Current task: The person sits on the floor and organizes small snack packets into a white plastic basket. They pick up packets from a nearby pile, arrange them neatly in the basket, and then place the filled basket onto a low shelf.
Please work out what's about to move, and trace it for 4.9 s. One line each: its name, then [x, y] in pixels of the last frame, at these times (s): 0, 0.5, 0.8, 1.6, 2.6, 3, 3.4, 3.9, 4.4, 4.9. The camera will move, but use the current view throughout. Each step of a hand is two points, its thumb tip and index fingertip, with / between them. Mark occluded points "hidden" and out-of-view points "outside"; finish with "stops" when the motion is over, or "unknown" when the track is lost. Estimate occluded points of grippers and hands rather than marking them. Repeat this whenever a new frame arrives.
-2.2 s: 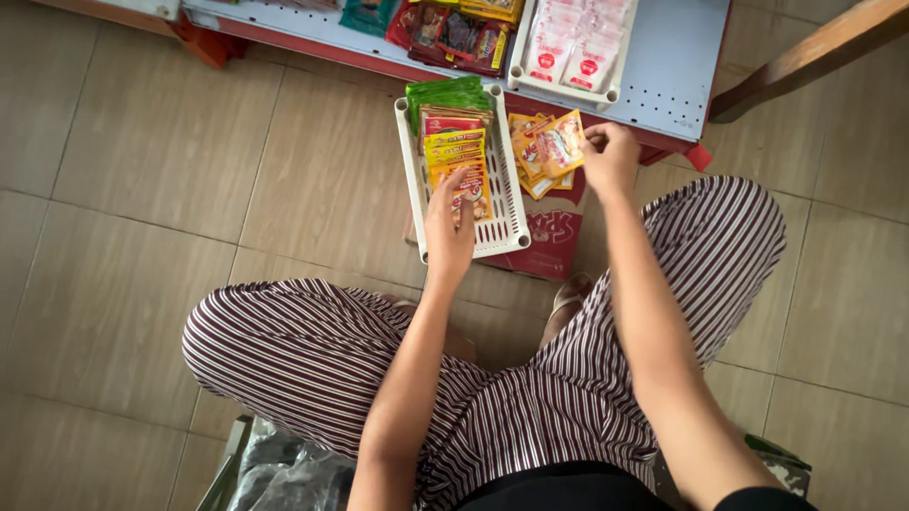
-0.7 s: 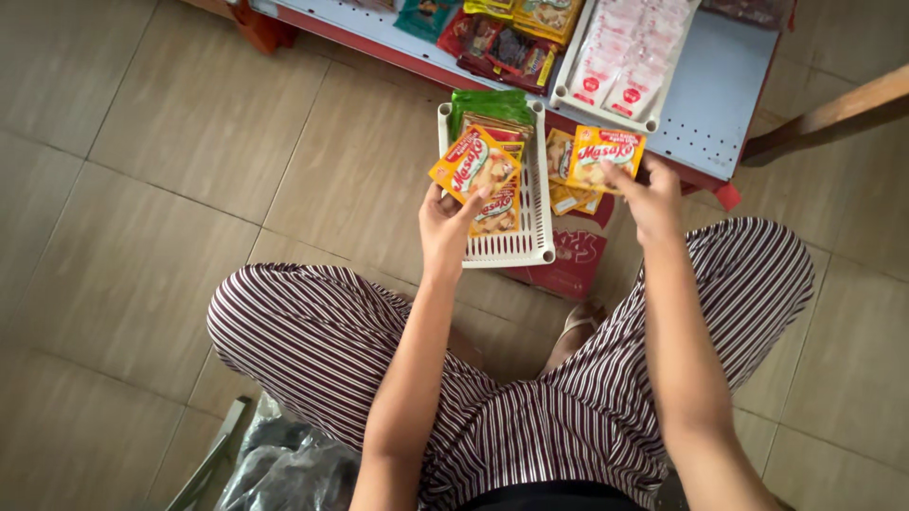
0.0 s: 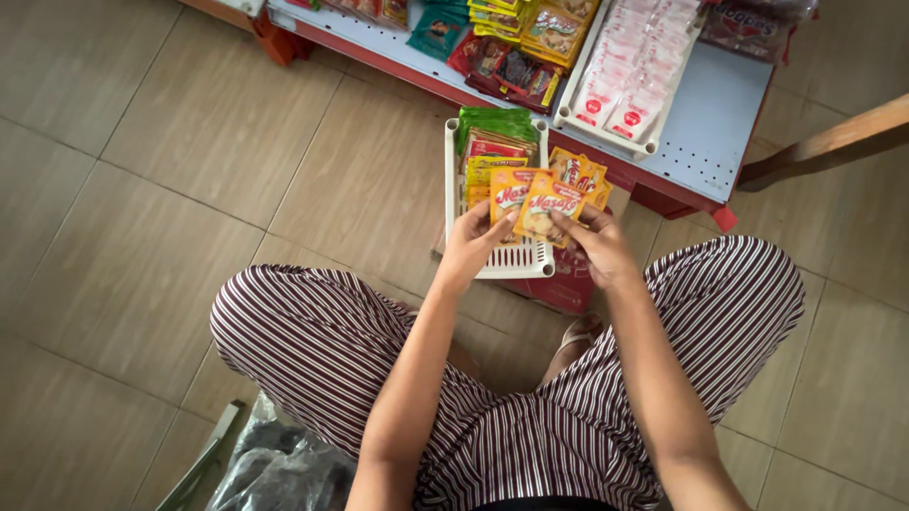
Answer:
yellow Masako seasoning packet: [510, 197] [512, 201] [508, 201] [499, 201] [442, 182] [435, 177] [439, 181] [452, 188] [503, 210] [499, 231]
yellow Masako seasoning packet: [550, 209] [549, 214] [546, 214] [538, 217] [493, 244] [498, 237] [498, 233] [497, 232] [502, 245] hidden
left hand: [514, 215]/[519, 206] [502, 206]/[515, 212] [498, 202]/[509, 204] [511, 216]/[505, 204] [436, 194]/[434, 188] [430, 190]/[429, 182] [434, 192]/[434, 184] [434, 196]/[445, 192] [483, 212]/[495, 210] [472, 230]/[476, 202]
right hand: [557, 219]/[557, 212] [558, 218]/[556, 210] [556, 220]/[553, 210] [573, 211]/[574, 210] [512, 245]/[512, 242] [503, 248]/[522, 239] [498, 249]/[528, 228] [495, 246]/[531, 210] [541, 215]/[537, 207] [519, 231]/[529, 227]

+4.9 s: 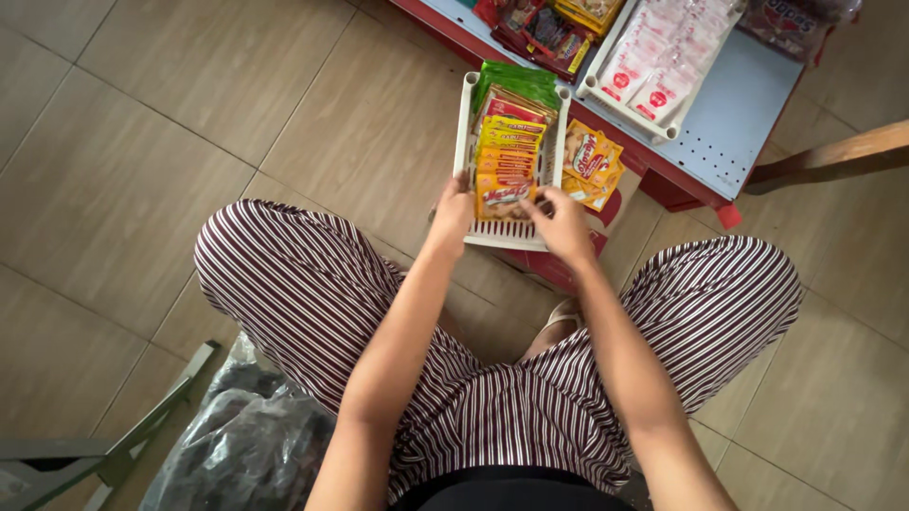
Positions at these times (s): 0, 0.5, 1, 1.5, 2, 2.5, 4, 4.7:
yellow Masako seasoning packet: [589, 155] [589, 155] [589, 155] [589, 155] [589, 155] [589, 155] [563, 186] [560, 165]
yellow Masako seasoning packet: hidden hidden hidden hidden hidden hidden [554, 216] [512, 141]
left hand: [473, 195]/[480, 166] [485, 211]/[481, 174] [488, 217]/[476, 176] [492, 212]/[481, 174] [493, 207]/[480, 171] [521, 182]/[513, 135] [543, 196]/[541, 189] [488, 157]/[487, 158]
right hand: [523, 201]/[533, 198] [504, 207]/[533, 181] [500, 212]/[533, 177] [506, 207]/[537, 174] [514, 210]/[550, 171] [584, 172]/[631, 168] [588, 181]/[587, 168] [570, 185]/[578, 179]

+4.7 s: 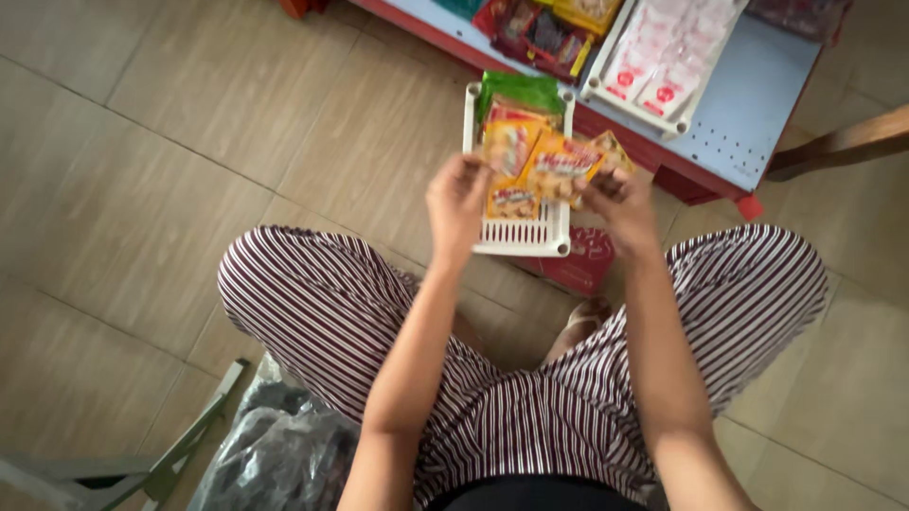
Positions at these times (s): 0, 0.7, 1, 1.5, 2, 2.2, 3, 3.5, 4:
yellow Masako seasoning packet: [562, 168] [526, 203] [521, 200] [523, 200] [523, 200] hidden hidden hidden hidden
yellow Masako seasoning packet: [511, 148] [472, 129] [475, 132] [496, 142] [563, 198] [543, 208] [525, 202] [523, 198] [522, 211]
left hand: [490, 164]/[490, 165] [452, 149]/[457, 146] [454, 149]/[462, 145] [475, 161]/[482, 158] [540, 213]/[516, 157] [537, 208]/[545, 179] [496, 206]/[490, 181] [510, 212]/[495, 180] [516, 197]/[505, 154]
right hand: [578, 184]/[585, 177] [544, 211]/[555, 200] [541, 211]/[558, 196] [575, 187]/[583, 181] [578, 200]/[576, 190] [559, 209]/[558, 192] [544, 212]/[560, 195] [537, 211]/[553, 195] [597, 168]/[618, 151]

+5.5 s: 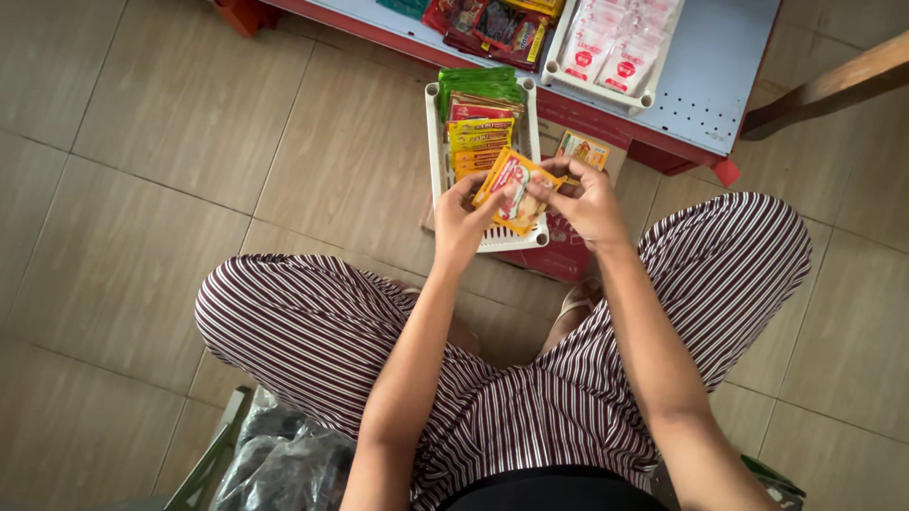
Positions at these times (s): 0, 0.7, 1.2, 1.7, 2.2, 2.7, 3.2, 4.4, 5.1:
yellow Masako seasoning packet: [517, 189] [526, 189] [529, 182] [496, 215] [491, 212] [491, 205] [490, 207] hidden [496, 213]
yellow Masako seasoning packet: [496, 173] [488, 181] [465, 150] [437, 144] [439, 149] [453, 152] [480, 160] [509, 196] [515, 165]
left hand: [506, 192]/[500, 176] [496, 185]/[487, 171] [452, 161]/[447, 145] [421, 156]/[420, 141] [421, 155]/[421, 141] [434, 168]/[438, 153] [458, 177]/[459, 164] [485, 182]/[483, 154] [503, 187]/[486, 154]
right hand: [534, 188]/[537, 169] [547, 180]/[551, 167] [554, 174]/[551, 171] [513, 205]/[513, 203] [496, 231]/[524, 182] [487, 222]/[525, 176] [485, 222]/[521, 181] [541, 192]/[536, 179] [537, 178]/[533, 175]

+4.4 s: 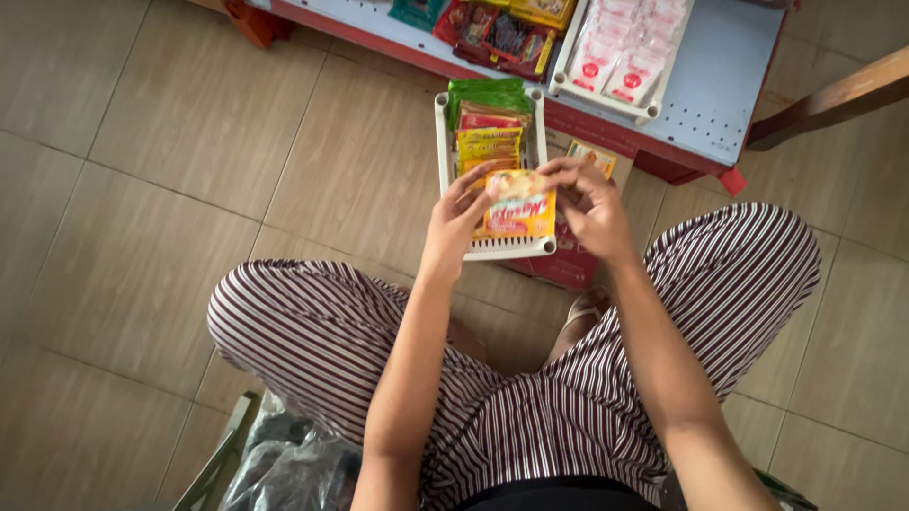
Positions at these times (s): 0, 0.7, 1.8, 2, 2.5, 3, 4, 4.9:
yellow Masako seasoning packet: [517, 204] [523, 174] [500, 216] [497, 210] [502, 206] [502, 230] stops
yellow Masako seasoning packet: [592, 159] [592, 159] [592, 159] [592, 159] [592, 159] [592, 159] [582, 159] [481, 180]
left hand: [493, 190]/[491, 163] [510, 195]/[494, 163] [469, 203]/[465, 187] [481, 227]/[462, 195] [498, 220]/[482, 187] [478, 207]/[459, 174] [488, 201]/[485, 172] [472, 211]/[440, 174]
right hand: [548, 200]/[543, 188] [544, 187]/[540, 184] [515, 214]/[528, 193] [510, 214]/[530, 185] [501, 221]/[525, 189] [543, 185]/[561, 161] [558, 190]/[573, 163] [533, 186]/[543, 180]

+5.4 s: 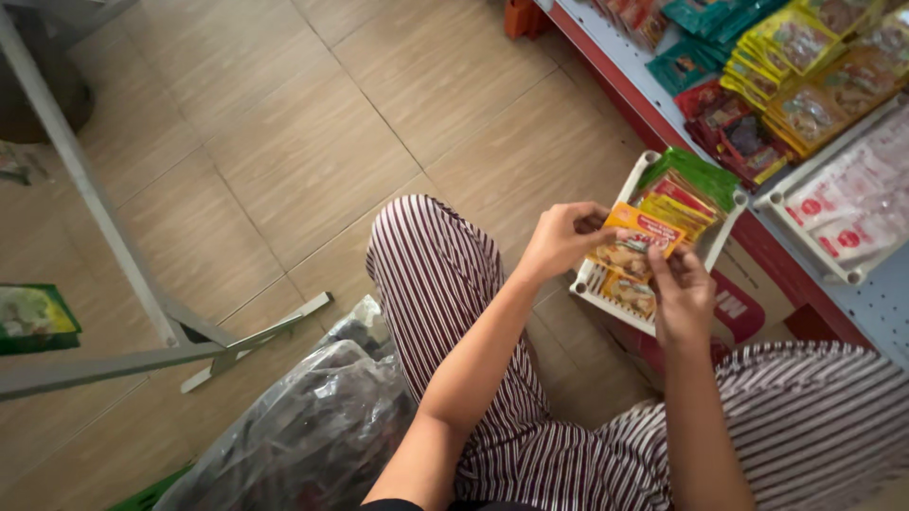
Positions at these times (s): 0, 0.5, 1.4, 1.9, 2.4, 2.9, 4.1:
yellow Masako seasoning packet: [636, 243] [665, 278] [640, 289] [640, 279] [643, 278] [651, 281] [658, 281]
left hand: [624, 233]/[613, 219] [662, 257]/[662, 257] [616, 260]/[612, 243] [619, 289]/[619, 244] [623, 261]/[610, 229] [655, 247]/[636, 205] [673, 240]/[656, 198]
right hand: [658, 251]/[659, 241] [680, 279]/[678, 267] [654, 291]/[673, 289] [639, 296]/[668, 280] [644, 286]/[697, 258] [655, 269]/[705, 248] [697, 231]/[717, 218]

